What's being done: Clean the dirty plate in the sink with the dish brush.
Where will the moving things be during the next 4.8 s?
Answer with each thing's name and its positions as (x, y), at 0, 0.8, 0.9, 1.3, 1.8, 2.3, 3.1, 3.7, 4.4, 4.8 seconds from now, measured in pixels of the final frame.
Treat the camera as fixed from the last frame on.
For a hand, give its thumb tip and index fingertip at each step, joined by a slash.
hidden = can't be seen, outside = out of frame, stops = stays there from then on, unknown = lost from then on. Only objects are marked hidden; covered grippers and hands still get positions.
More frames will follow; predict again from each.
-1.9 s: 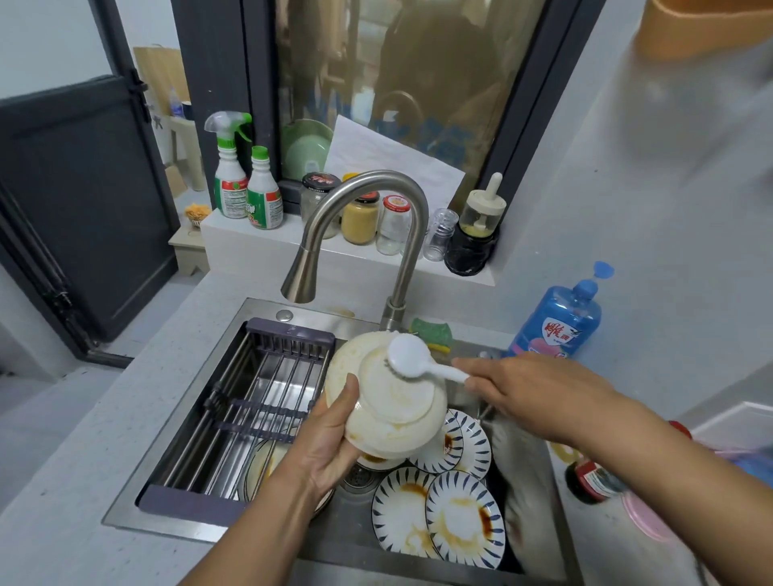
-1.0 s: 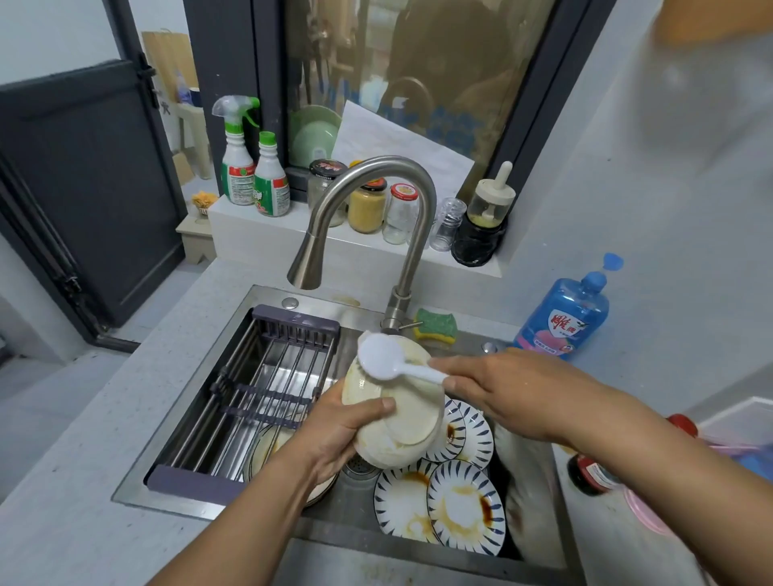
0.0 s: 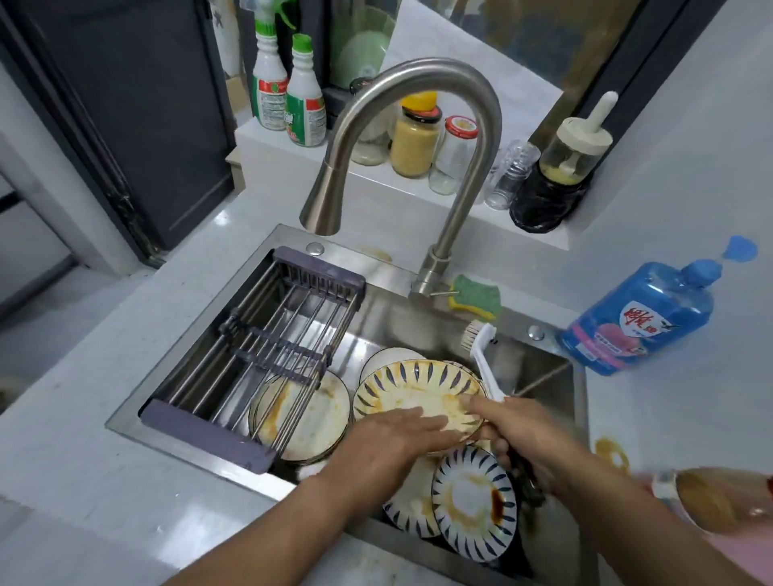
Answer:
white dish brush: (493, 387) (442, 417) (443, 414) (422, 403) (421, 418) (397, 419) (563, 397) (667, 344) (691, 319) (690, 324)
white plate with blue-striped rim: (419, 402) (387, 416) (388, 413) (362, 412) (334, 410) (311, 408) (304, 404) stops
left hand: (411, 454)/(463, 432) (357, 447)/(349, 447) (360, 447)/(364, 451) unknown
right hand: (462, 400)/(476, 425) (422, 437)/(427, 438) (423, 433)/(428, 435) (405, 422)/(410, 426) (407, 440)/(408, 442) (402, 440)/(402, 439) (555, 404)/(529, 399) (669, 349)/(622, 360) (693, 324)/(646, 338) (691, 328)/(645, 342)

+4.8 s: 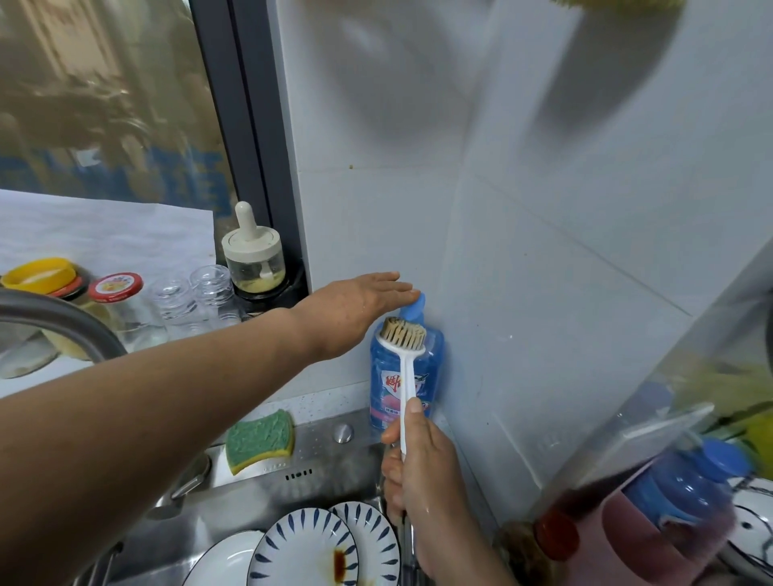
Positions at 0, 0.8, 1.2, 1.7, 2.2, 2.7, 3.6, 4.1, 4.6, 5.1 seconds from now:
white dish brush: (408, 393) (343, 518) (335, 585) outside outside outside outside outside outside outside
left hand: (355, 302)/(418, 280) outside outside outside outside outside outside outside outside outside
right hand: (410, 398)/(384, 436) (331, 526)/(330, 564) outside outside outside outside outside outside outside outside

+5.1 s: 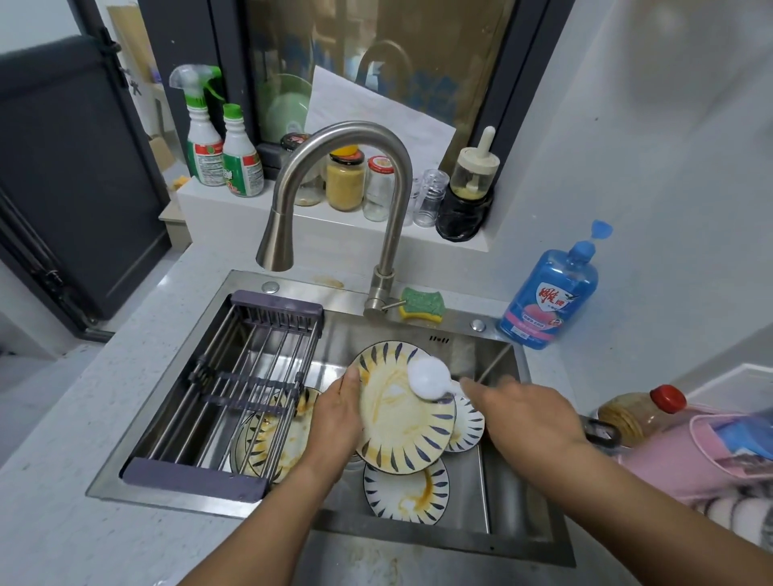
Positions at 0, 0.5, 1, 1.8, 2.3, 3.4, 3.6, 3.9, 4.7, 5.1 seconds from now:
white dish brush: (457, 389) (447, 408) (455, 388) (396, 405) (419, 383) (473, 363) (460, 342) (423, 370) (438, 331) (463, 328)
white plate with blue-striped rim: (401, 406) (382, 395) (398, 395) (397, 394) (405, 413) (407, 379) (410, 373) (373, 375) (378, 370) (380, 357)
left hand: (353, 365)/(379, 384) (326, 361)/(358, 371) (333, 363)/(366, 366) (324, 356)/(361, 367) (347, 366)/(377, 376) (403, 431)/(429, 384) (400, 407)/(416, 376) (386, 380)/(374, 345) (389, 379)/(377, 346) (385, 366)/(369, 335)
right hand: (493, 405)/(459, 380) (475, 413)/(452, 404) (486, 400)/(463, 391) (404, 405)/(390, 396) (438, 389)/(420, 380) (453, 377)/(445, 381) (450, 339)/(444, 355) (438, 373)/(422, 347) (448, 337)/(429, 314) (472, 332)/(454, 314)

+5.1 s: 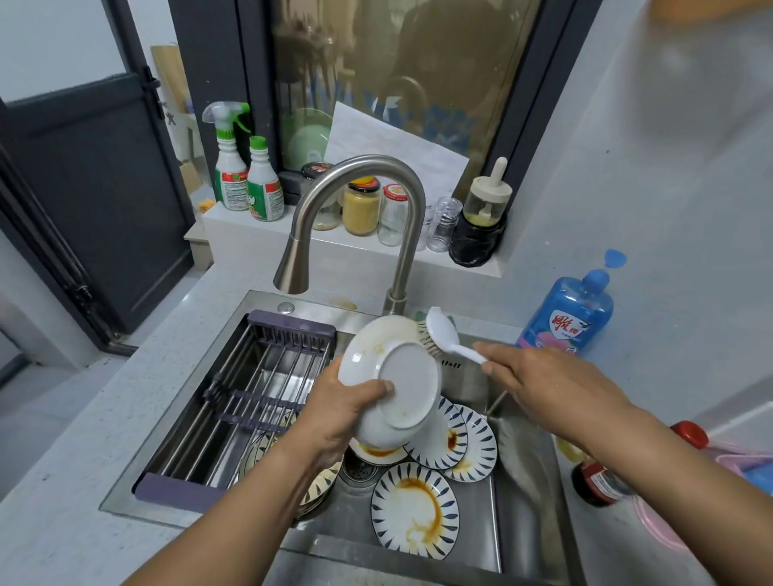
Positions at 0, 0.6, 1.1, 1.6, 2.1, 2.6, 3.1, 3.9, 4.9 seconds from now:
white dish brush: (472, 355) (484, 343) (454, 345) (472, 353) (474, 354) (472, 350) (456, 337) (463, 345) (453, 386)
white plate with blue-striped rim: (390, 382) (411, 379) (407, 400) (389, 399) (387, 392) (377, 380) (405, 396) (376, 388) (353, 379)
left hand: (395, 391)/(380, 359) (400, 392)/(401, 365) (403, 413)/(410, 371) (387, 415)/(379, 370) (380, 404)/(367, 366) (367, 398)/(356, 359) (399, 416)/(386, 372) (374, 408)/(361, 372) (349, 378)/(352, 374)
right hand: (482, 360)/(464, 341) (443, 365)/(454, 361) (432, 374)/(434, 330) (481, 355)/(465, 340) (482, 354)/(464, 339) (481, 352)/(466, 341) (431, 394)/(453, 372) (473, 345)/(453, 331) (463, 390)/(443, 367)

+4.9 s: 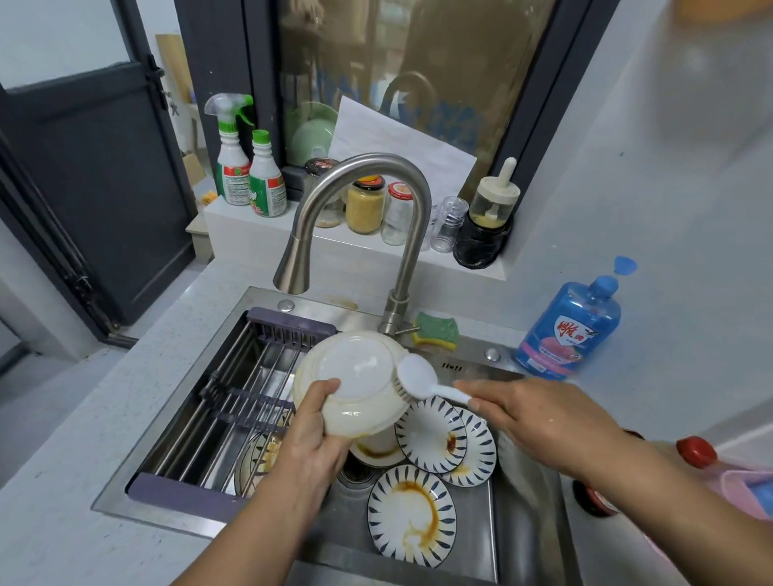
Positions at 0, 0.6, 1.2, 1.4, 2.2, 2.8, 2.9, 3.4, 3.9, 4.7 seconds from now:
white dish brush: (455, 395) (484, 362) (436, 369) (449, 394) (463, 358) (437, 434) (438, 436) (432, 424) (389, 425) (366, 437)
white plate with blue-striped rim: (353, 383) (373, 383) (399, 397) (386, 384) (408, 398) (382, 452) (384, 455) (381, 435) (338, 451) (299, 458)
left hand: (348, 382)/(352, 377) (364, 394)/(365, 374) (378, 373)/(386, 370) (368, 366)/(381, 362) (418, 406)/(409, 389) (391, 499)/(421, 440) (401, 504)/(420, 444) (357, 465)/(364, 475) (346, 504)/(346, 484) (333, 483)/(330, 478)
right hand: (466, 400)/(446, 375) (505, 373)/(473, 350) (445, 375)/(429, 351) (453, 395)/(437, 376) (470, 358)/(462, 381) (428, 457)/(425, 459) (430, 458)/(426, 460) (421, 435)/(420, 442) (376, 435)/(379, 438) (350, 456)/(352, 450)

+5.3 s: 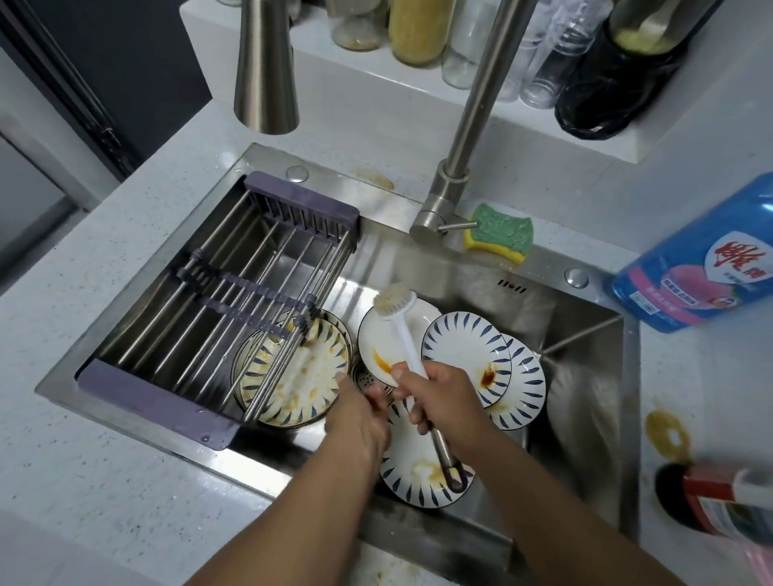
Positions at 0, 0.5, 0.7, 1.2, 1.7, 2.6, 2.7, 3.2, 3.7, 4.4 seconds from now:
white dish brush: (415, 366) (524, 378) (540, 387) (521, 388) (497, 372) (461, 361) (480, 388) (454, 357) (533, 377) (531, 349)
white plate with blue-striped rim: (466, 356) (475, 356) (483, 355) (498, 344) (459, 324) (435, 365) (427, 348) (447, 394) (411, 328) (397, 335)
left hand: (347, 370)/(361, 380) (443, 377)/(439, 380) (442, 387)/(446, 373) (455, 395)/(462, 361) (426, 393)/(436, 344) (411, 416)/(432, 357) (400, 405)/(423, 340) (407, 427)/(432, 361) (401, 337)/(405, 321) (349, 271)/(408, 289)
right hand: (397, 369)/(393, 377) (505, 374)/(498, 387) (524, 383)/(515, 394) (538, 408)/(521, 370) (529, 388)/(501, 377) (475, 366)/(458, 333) (499, 393)/(474, 359) (479, 369)/(448, 332) (561, 394)/(536, 392) (582, 385)/(539, 358)

